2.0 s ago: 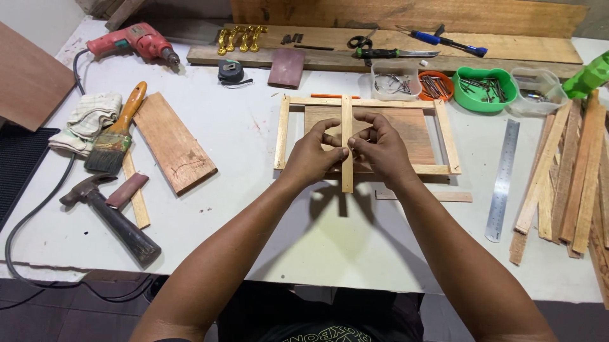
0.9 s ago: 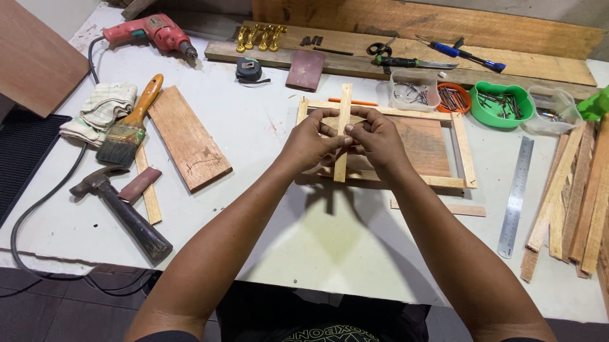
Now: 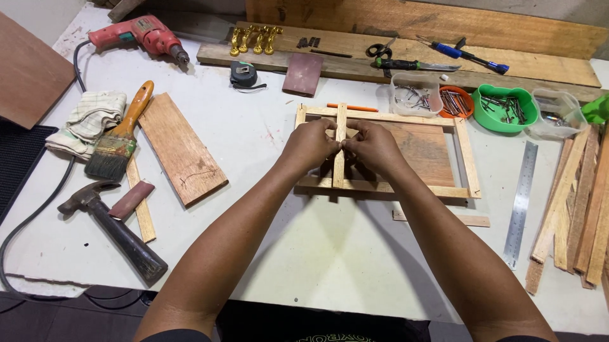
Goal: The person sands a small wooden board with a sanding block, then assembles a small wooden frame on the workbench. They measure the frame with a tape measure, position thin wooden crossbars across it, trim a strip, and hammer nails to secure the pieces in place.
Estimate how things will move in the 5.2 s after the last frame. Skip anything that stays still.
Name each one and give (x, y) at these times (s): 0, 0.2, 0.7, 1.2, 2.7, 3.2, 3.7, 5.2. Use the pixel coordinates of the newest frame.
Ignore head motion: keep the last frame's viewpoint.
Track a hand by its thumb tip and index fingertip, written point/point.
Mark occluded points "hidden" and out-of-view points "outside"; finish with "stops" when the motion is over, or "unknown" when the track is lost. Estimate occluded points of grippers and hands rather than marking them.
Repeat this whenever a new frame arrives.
thin wooden crossbar: (340, 145) (336, 148) (334, 148) (334, 147) (334, 149) (335, 149) (336, 149) (326, 140)
left hand: (341, 146)/(335, 131) (338, 149)/(331, 132) (336, 148)/(328, 132) (335, 148)/(327, 132) (337, 151)/(328, 135) (336, 152)/(329, 135) (337, 152)/(328, 136) (270, 153)/(263, 137)
right hand: (345, 144)/(341, 125) (339, 147)/(340, 129) (337, 145)/(339, 131) (338, 145)/(338, 131) (338, 148)/(341, 131) (339, 149)/(341, 132) (339, 149)/(342, 133) (274, 151)/(270, 135)

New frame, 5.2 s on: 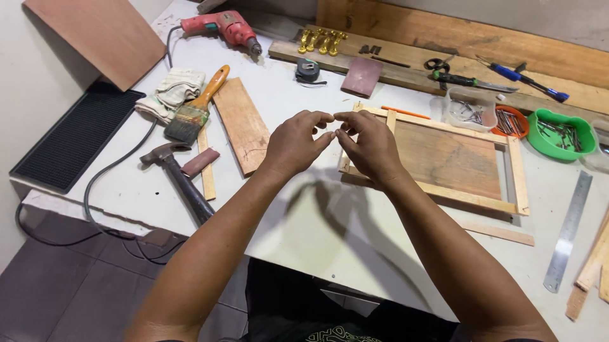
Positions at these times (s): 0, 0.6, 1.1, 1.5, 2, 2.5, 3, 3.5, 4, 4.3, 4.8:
black tape measure: (306, 70) (306, 70) (304, 68) (302, 67) (324, 70) (383, 98) (399, 106) (401, 111) (402, 104) (418, 115) (411, 123)
left hand: (334, 135)/(330, 120) (302, 76)/(297, 62) (299, 58)/(293, 39) (300, 57)/(294, 43) (309, 55)/(313, 54) (367, 86)/(367, 91) (384, 93)/(386, 94) (385, 96)/(387, 96) (384, 85)/(382, 89) (357, 93)/(354, 94) (351, 102)/(348, 104)
right hand: (338, 133)/(337, 119) (307, 77)/(310, 59) (303, 68)/(313, 44) (298, 73)/(307, 49) (324, 71)/(323, 47) (377, 98)/(374, 89) (393, 108)/(389, 96) (403, 82)/(398, 88) (386, 95)/(387, 88) (409, 107)/(409, 110) (403, 112)/(406, 115)

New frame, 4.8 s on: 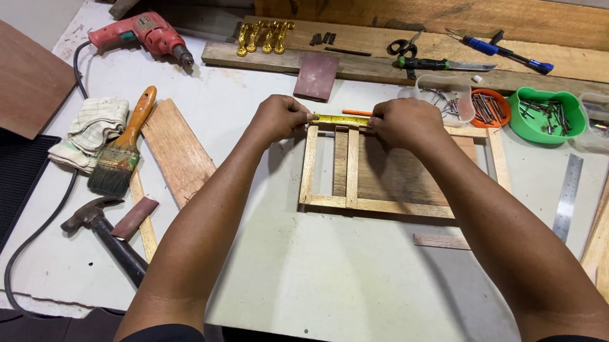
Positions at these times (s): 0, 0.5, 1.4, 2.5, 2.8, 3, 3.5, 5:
black tape measure: (385, 123) (383, 128) (386, 184) (379, 150) (348, 113) (337, 105) (328, 100) hidden
left hand: (309, 117)/(307, 118) (305, 118)/(302, 118) (307, 177)/(301, 178) (301, 169)/(295, 171) (300, 175)/(295, 176) (297, 176)/(294, 179) (301, 183)/(296, 184) (237, 131)/(237, 126)
right hand: (372, 122)/(376, 122) (371, 126)/(376, 125) (373, 187)/(381, 190) (368, 155)/(371, 150) (335, 133)/(330, 117) (330, 123)/(327, 112) (325, 115)/(315, 100) (245, 132)/(251, 124)

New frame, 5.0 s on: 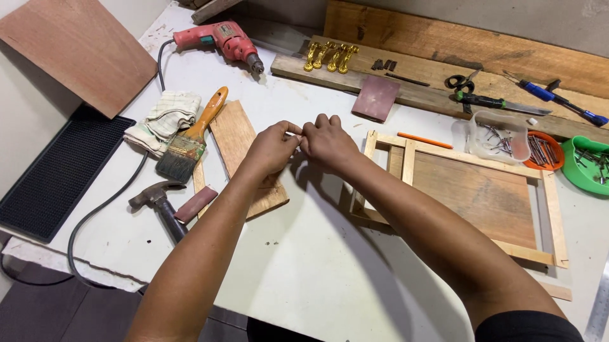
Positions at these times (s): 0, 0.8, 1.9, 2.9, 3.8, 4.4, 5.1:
small metal nail: hidden hidden hidden (516, 126) (470, 189) (449, 138) (427, 145)
small metal nail: hidden hidden hidden (524, 128) (470, 192) (465, 193) (465, 193)
left hand: (299, 138)/(297, 133) (448, 165)/(444, 155) (501, 126)/(499, 127) (505, 130)/(497, 128) (460, 187)/(454, 185) (442, 139)/(434, 135) (421, 157)/(419, 141)
right hand: (304, 139)/(308, 134) (437, 175)/(445, 159) (527, 133)/(516, 131) (519, 129)/(526, 127) (476, 190)/(474, 187) (451, 137)/(455, 136) (429, 140)/(433, 139)

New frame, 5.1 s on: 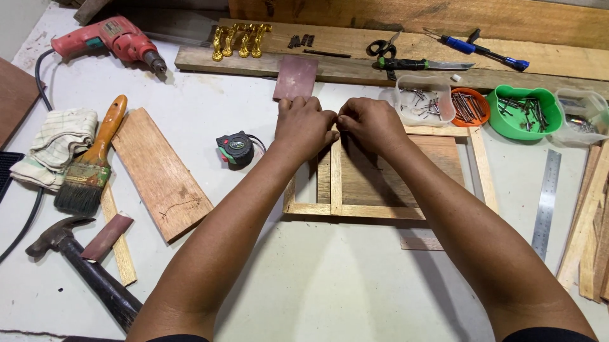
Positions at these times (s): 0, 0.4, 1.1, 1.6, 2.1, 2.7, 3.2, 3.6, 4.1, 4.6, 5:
black-handled claw hammer: (88, 271) (88, 271) (88, 271) (88, 271) (88, 271) (88, 271) (88, 271) (92, 272) (85, 266) (298, 181) (407, 135)
left hand: (335, 138)/(331, 122) (337, 140)/(332, 121) (335, 137)/(332, 119) (347, 130)/(342, 103) (456, 182)/(458, 156) (385, 196)/(380, 171) (123, 249)/(111, 230) (92, 275)/(85, 250) (48, 249)/(12, 223) (246, 136)/(242, 109) (350, 151)/(344, 115)
right hand: (339, 119)/(344, 116) (337, 121)/(341, 117) (339, 125)/(340, 119) (367, 124)/(365, 115) (465, 175)/(466, 161) (391, 188)/(396, 172) (126, 240)/(126, 226) (101, 287)/(92, 254) (108, 282)/(84, 254) (279, 178)/(276, 123) (387, 142)/(392, 120)

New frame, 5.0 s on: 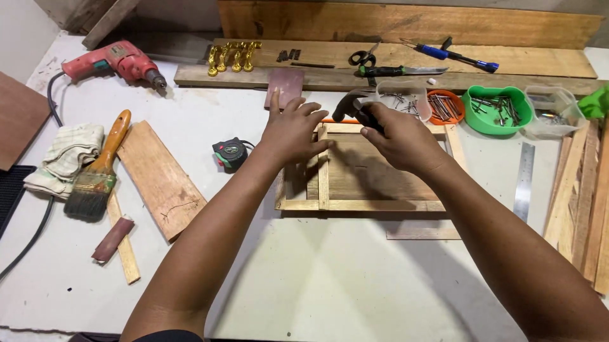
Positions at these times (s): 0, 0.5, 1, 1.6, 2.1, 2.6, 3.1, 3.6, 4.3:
black-handled claw hammer: (379, 123) (357, 125) (353, 126) (362, 116) (359, 124) (355, 127) (275, 174) (134, 256) (69, 315)
left hand: (332, 145)/(325, 113) (327, 153)/(316, 130) (324, 151)/(317, 127) (326, 152)/(318, 128) (327, 152)/(319, 127) (327, 143)/(316, 116) (234, 150)/(227, 130) (87, 235)/(74, 218) (10, 313)/outside
right hand: (362, 131)/(366, 112) (346, 133)/(347, 113) (344, 135)/(345, 115) (350, 124)/(356, 110) (347, 134)/(352, 115) (344, 132)/(351, 112) (253, 162)/(258, 133) (116, 237)/(127, 215) (43, 312)/(56, 289)

